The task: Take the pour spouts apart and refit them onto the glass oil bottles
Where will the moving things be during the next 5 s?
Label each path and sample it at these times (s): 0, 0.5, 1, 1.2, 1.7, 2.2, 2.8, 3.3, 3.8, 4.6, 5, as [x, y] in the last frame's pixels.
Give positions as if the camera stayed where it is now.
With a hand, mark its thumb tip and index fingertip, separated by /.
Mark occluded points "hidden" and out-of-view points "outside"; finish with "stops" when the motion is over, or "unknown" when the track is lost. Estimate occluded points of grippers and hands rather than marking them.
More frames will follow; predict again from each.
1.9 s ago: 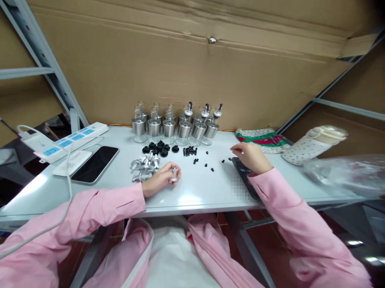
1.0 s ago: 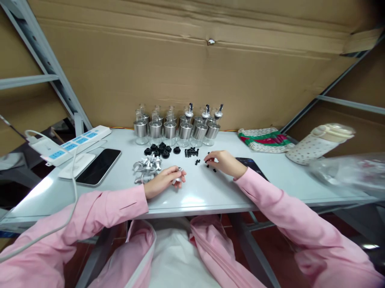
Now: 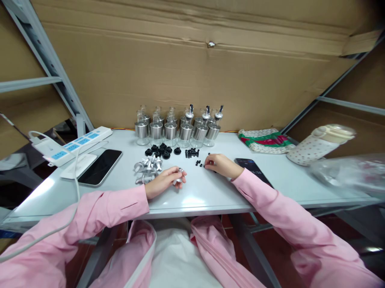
small black cap: [215, 171] [215, 171] [214, 169] [209, 164] [206, 164] [206, 164] hidden hidden hidden hidden hidden
small black cap: hidden hidden hidden hidden hidden [223, 162] [204, 163] hidden hidden hidden hidden
right hand: [206, 166]/[205, 167] [207, 164]/[203, 165] [216, 170]/[214, 172] [211, 164]/[208, 166] [219, 157]/[213, 159] [225, 162]/[221, 163] [207, 167]/[201, 164] [202, 167]/[197, 162] [200, 168]/[196, 163] [195, 167]/[194, 168] [197, 175]/[197, 170]

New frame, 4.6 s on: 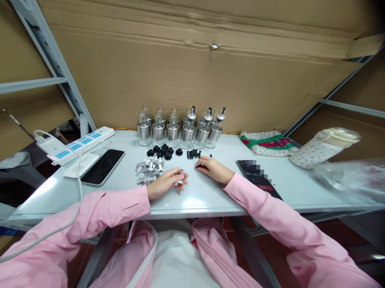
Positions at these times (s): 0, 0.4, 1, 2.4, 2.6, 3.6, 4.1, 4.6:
silver pour spout: [180, 178] [181, 178] [179, 177] [177, 171] [177, 170] [173, 174] [175, 176] [178, 170]
small black spout tip: [211, 156] [211, 156] [211, 155] [181, 164] [181, 163] [182, 168] [182, 170] hidden
left hand: [187, 175]/[187, 178] [187, 175]/[187, 178] [181, 185]/[184, 175] [182, 174]/[180, 172] [185, 173]/[181, 173] [185, 183]/[184, 182] [183, 188]/[185, 188] [186, 181]/[182, 179]
right hand: [197, 168]/[196, 170] [199, 176]/[198, 172] [213, 156]/[210, 158] [182, 165]/[181, 164] [182, 164]/[181, 164] [180, 166]/[169, 168] [183, 169]/[175, 171] [186, 165]/[178, 165]

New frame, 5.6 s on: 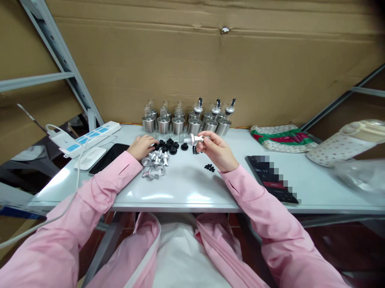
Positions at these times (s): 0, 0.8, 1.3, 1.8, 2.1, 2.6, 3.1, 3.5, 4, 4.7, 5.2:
silver pour spout: [196, 139] [188, 153] [187, 157] [186, 164] [187, 167] [187, 170] [186, 170] [186, 170] [182, 170] [182, 166] [182, 163]
black ribbed stopper: hidden [180, 157] [181, 160] [180, 168] [181, 172] [183, 177] [182, 177] [182, 176] [177, 175] [180, 170] [182, 167]
left hand: [155, 148]/[159, 144] [181, 165]/[175, 160] [182, 169]/[176, 163] [182, 181]/[189, 160] [184, 186]/[191, 166] [187, 188]/[190, 172] [188, 186]/[189, 172] [188, 184]/[188, 173] [182, 176]/[185, 171] [190, 180]/[179, 166] [189, 176]/[181, 164]
right hand: [204, 139]/[199, 137] [196, 149]/[193, 148] [194, 153]/[191, 152] [192, 159]/[188, 158] [191, 161]/[187, 157] [189, 164]/[186, 162] [190, 166]/[186, 164] [189, 166]/[186, 164] [187, 167]/[184, 165] [183, 174]/[183, 165] [185, 172]/[182, 162]

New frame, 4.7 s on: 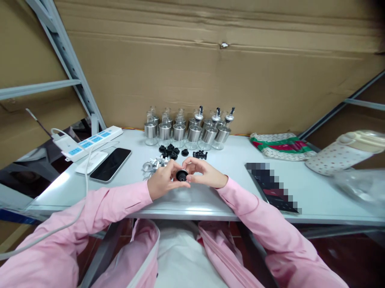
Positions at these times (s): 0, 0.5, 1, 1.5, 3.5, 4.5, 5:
silver pour spout: [183, 171] [183, 169] [184, 169] [183, 170] [192, 177] [188, 169] [187, 167]
black ribbed stopper: [181, 176] [183, 173] [184, 174] [182, 175] [189, 185] [186, 177] [185, 175]
left hand: [191, 186]/[179, 171] [189, 182]/[182, 169] [185, 181]/[182, 172] [181, 182]/[179, 173] [191, 190]/[194, 177] [188, 180]/[189, 170] [187, 179]/[192, 166]

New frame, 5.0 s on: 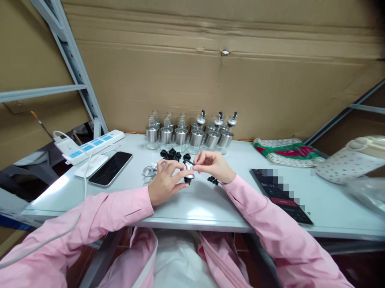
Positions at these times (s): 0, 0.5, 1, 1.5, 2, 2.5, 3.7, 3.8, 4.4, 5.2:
silver pour spout: [189, 171] [190, 170] [190, 175] [192, 179] [198, 160] hidden hidden hidden [220, 144] [200, 145]
black ribbed stopper: [188, 180] [188, 179] [187, 184] [187, 187] [198, 167] hidden hidden hidden [216, 146] [196, 154]
black spout lever lid: [189, 162] [190, 159] [192, 166] [193, 170] [200, 149] [213, 148] [220, 110] [231, 112] [230, 130] [205, 139]
steel-sleeved glass oil bottle: [180, 137] [180, 137] [180, 137] [180, 137] [180, 137] [180, 137] [193, 128] [197, 134] [187, 183] [187, 183]
left hand: [189, 184]/[195, 170] [189, 183]/[192, 171] [188, 191]/[192, 175] [188, 190]/[192, 179] [184, 181]/[191, 172] [186, 189]/[195, 185] [194, 205]/[193, 176] [193, 200]/[190, 169] [195, 207]/[193, 192] [196, 207]/[193, 193]
right hand: [193, 171]/[201, 167] [193, 170]/[201, 167] [197, 167]/[189, 171] [198, 173]/[188, 174] [203, 153]/[197, 160] [212, 138]/[219, 158] [204, 105]/[209, 105] [211, 106]/[217, 108] [211, 133]/[200, 141] [192, 141]/[195, 145]

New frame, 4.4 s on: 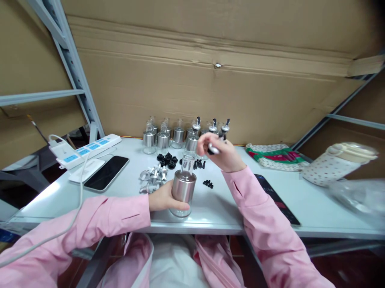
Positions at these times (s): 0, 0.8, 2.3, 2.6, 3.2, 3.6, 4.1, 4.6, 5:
silver pour spout: [214, 149] [196, 150] [196, 110] [188, 114] [179, 123] stops
black ribbed stopper: [210, 151] [192, 158] hidden hidden hidden hidden hidden hidden hidden
black spout lever lid: [222, 137] [200, 145] [199, 103] [189, 110] [179, 118] stops
steel-sleeved glass oil bottle: [183, 187] [183, 187] [183, 143] [179, 136] [177, 141] stops
second silver pour spout: hidden hidden hidden hidden hidden [164, 171] [166, 168] [183, 177] [183, 180]
left hand: [191, 211]/[189, 195] [192, 210]/[189, 197] [190, 190]/[188, 181] [190, 190]/[188, 183] [190, 197]/[189, 187] [191, 200]/[189, 192] [191, 198]/[190, 192] [189, 183]/[190, 188] [187, 180]/[186, 188]
right hand: [205, 139]/[195, 146] [188, 147]/[191, 150] [192, 113]/[186, 109] [183, 112]/[182, 113] [174, 121]/[181, 115] [171, 167]/[170, 166] [170, 169]/[171, 170] [187, 179]/[182, 172] [188, 180]/[183, 175]

